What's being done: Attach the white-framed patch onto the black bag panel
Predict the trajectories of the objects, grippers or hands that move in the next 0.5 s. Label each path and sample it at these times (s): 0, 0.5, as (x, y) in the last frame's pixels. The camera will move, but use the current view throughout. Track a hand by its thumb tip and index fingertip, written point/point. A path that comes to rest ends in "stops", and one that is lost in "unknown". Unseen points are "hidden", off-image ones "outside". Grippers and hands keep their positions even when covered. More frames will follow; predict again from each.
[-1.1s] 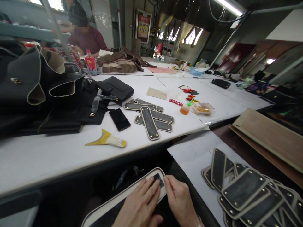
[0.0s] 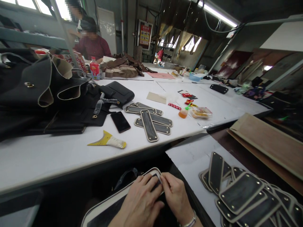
left hand: (165, 205)/(167, 189) (155, 200)/(164, 191)
right hand: (163, 176)/(159, 182) (163, 174)/(159, 175)

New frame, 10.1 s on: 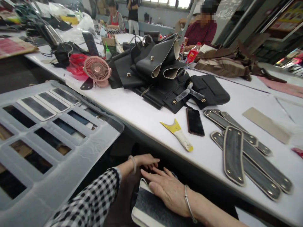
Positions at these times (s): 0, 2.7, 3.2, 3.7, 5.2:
black bag with white-framed patch: (159, 207) (174, 219) (174, 217) (175, 223) (176, 213)

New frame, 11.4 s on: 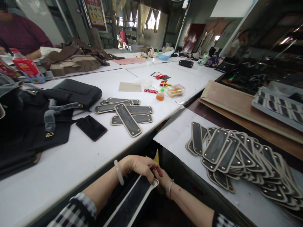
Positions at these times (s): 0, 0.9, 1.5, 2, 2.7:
black bag with white-framed patch: (133, 203) (136, 199) (136, 197) (138, 195) (135, 198)
yellow scraper with taped handle: (157, 159) (166, 193) (165, 192) (163, 195) (154, 195)
left hand: (154, 192)/(162, 181) (157, 186)/(161, 159) (156, 183)/(160, 156) (155, 182)/(159, 155) (155, 175)/(161, 153)
right hand: (147, 169)/(148, 173) (165, 185)/(168, 193) (163, 185)/(164, 194) (159, 185)/(160, 196) (149, 182)/(153, 203)

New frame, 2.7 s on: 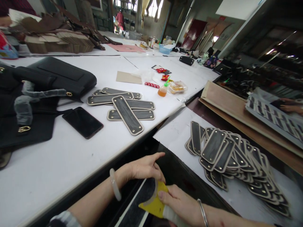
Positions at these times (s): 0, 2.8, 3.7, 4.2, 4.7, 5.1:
black bag with white-framed patch: (137, 207) (139, 226) (142, 216) (146, 213) (144, 215) (143, 222)
yellow scraper with taped handle: (160, 203) hidden (156, 165) (157, 167) (159, 169) (159, 173)
left hand: (161, 181)/(164, 153) (149, 175)/(149, 191) (149, 176)/(149, 158) (152, 175)/(153, 162) (150, 176)/(151, 161) (152, 175)/(154, 166)

